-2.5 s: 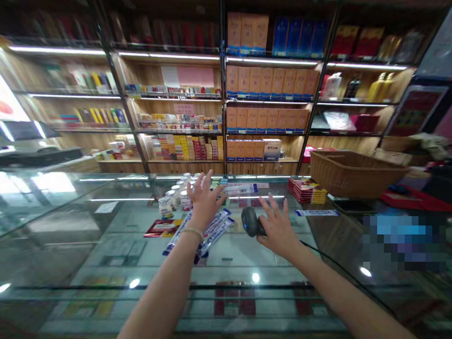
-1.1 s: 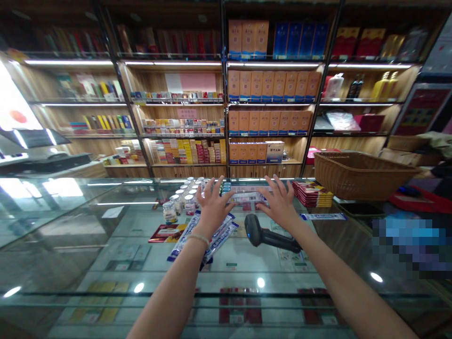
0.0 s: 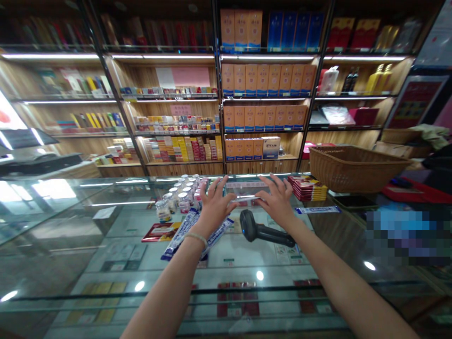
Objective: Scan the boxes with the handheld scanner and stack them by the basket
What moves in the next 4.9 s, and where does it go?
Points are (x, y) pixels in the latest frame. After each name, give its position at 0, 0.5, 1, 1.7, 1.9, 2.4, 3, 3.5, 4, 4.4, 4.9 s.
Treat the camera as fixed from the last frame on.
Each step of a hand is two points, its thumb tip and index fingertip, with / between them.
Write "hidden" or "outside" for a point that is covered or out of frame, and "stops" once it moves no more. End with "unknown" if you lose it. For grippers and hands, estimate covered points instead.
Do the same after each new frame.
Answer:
long blue and white packet: (244, 198) (247, 198) (247, 197) (256, 191) (270, 187) (321, 184) (354, 186) (349, 197) (344, 200) (342, 200) (339, 198)
left hand: (236, 204)/(235, 199) (232, 201)/(231, 194) (232, 201)/(230, 194) (237, 199)/(234, 191) (245, 195)/(243, 187) (276, 194)/(275, 186) (307, 196)/(305, 188) (309, 203)/(310, 196) (305, 206)/(307, 202) (304, 207)/(306, 202) (302, 204)/(305, 200)
right hand: (256, 198)/(257, 198) (255, 200)/(257, 200) (254, 203)/(258, 189) (262, 195)/(264, 187) (272, 190)/(273, 183) (305, 189)/(305, 181) (332, 193)/(333, 185) (335, 202)/(333, 195) (333, 206)/(332, 201) (335, 206)/(331, 202) (333, 204)/(328, 199)

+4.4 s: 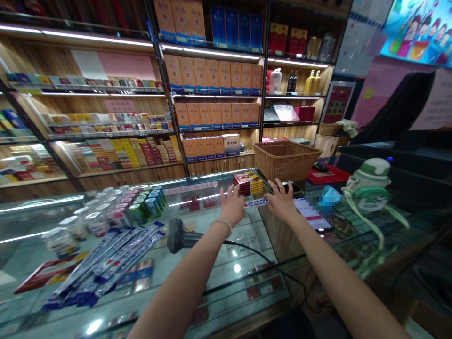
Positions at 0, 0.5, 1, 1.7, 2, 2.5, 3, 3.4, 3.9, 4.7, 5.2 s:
long blue and white packet: (256, 202) (254, 200) (254, 201) (245, 211) stops
left hand: (241, 208)/(244, 203) (240, 206)/(243, 201) (241, 207)/(244, 199) (243, 209)/(239, 189) (233, 202)/(229, 184) (210, 200)/(205, 183) (171, 206)/(169, 190) (146, 217)/(145, 205) (103, 239)/(106, 227) (110, 260)/(110, 256) (117, 271)/(112, 267)
right hand: (269, 202)/(266, 199) (267, 200)/(264, 196) (263, 200)/(262, 192) (259, 202)/(257, 187) (251, 198)/(248, 183) (233, 198)/(231, 185) (202, 204)/(202, 190) (185, 210)/(187, 197) (150, 222)/(154, 210) (152, 238)/(145, 232) (155, 238)/(151, 236)

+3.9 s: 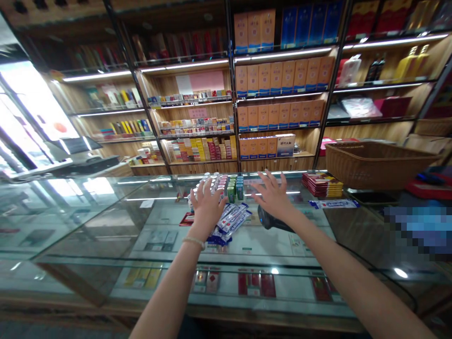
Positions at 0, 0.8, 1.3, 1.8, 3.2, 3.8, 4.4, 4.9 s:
long blue and white packet: (233, 217) (233, 217) (233, 217) (233, 216) (256, 185) (265, 183) (262, 187) (260, 185)
left hand: (225, 198)/(223, 191) (227, 213)/(224, 211) (230, 222)/(225, 219) (230, 224)/(226, 220) (245, 193)/(244, 187) (255, 189)/(254, 182) (252, 192)/(251, 186) (249, 191)/(248, 185)
right hand: (253, 194)/(252, 186) (244, 207)/(239, 202) (244, 208)/(240, 206) (244, 206)/(242, 207) (268, 188)/(268, 182) (276, 187)/(278, 180) (276, 190)/(275, 183) (270, 208)/(271, 189)

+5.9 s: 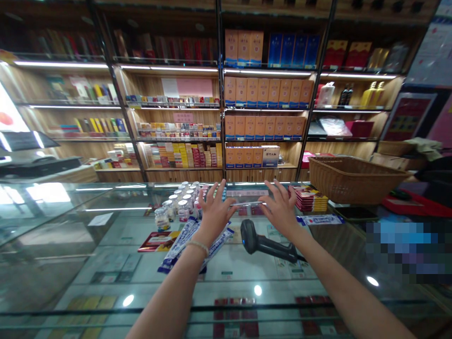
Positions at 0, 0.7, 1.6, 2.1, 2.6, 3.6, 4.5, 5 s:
black handheld barcode scanner: (263, 243) (263, 243) (263, 243) (263, 243) (261, 232) (270, 233) (262, 233) (259, 238)
right hand: (260, 203)/(260, 202) (262, 207)/(261, 206) (262, 210)/(260, 201) (257, 253)/(259, 226) (266, 243)/(262, 233) (272, 246)/(270, 228) (264, 241)/(266, 231) (262, 249)/(262, 236)

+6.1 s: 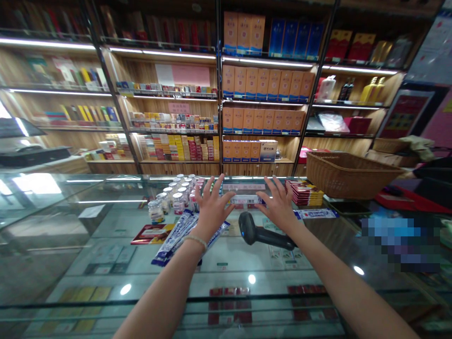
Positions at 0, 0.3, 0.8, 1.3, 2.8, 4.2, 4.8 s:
long blue and white packet: (245, 199) (246, 200) (247, 200) (247, 200) (252, 195) (319, 193) (325, 202)
left hand: (234, 205)/(233, 197) (235, 206)/(235, 197) (236, 204)/(233, 205) (237, 204)/(237, 195) (240, 201)/(239, 192) (305, 201)/(305, 193) (312, 208)/(312, 202)
right hand: (256, 204)/(258, 195) (259, 205)/(259, 195) (260, 202)/(259, 200) (260, 200)/(260, 202) (263, 200)/(265, 191) (331, 197)/(332, 189) (338, 205)/(337, 198)

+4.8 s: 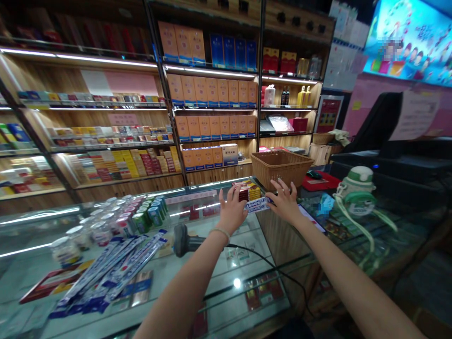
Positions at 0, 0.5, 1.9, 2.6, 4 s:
long blue and white packet: (257, 202) (258, 207) (255, 207) (253, 211) (253, 211)
left hand: (247, 210)/(247, 205) (247, 215)/(247, 211) (244, 213)/(243, 201) (243, 212)/(239, 195) (159, 220)/(158, 207)
right hand: (268, 202)/(267, 197) (268, 208)/(266, 202) (266, 207)/(262, 197) (260, 209)/(256, 194) (195, 213)/(195, 198)

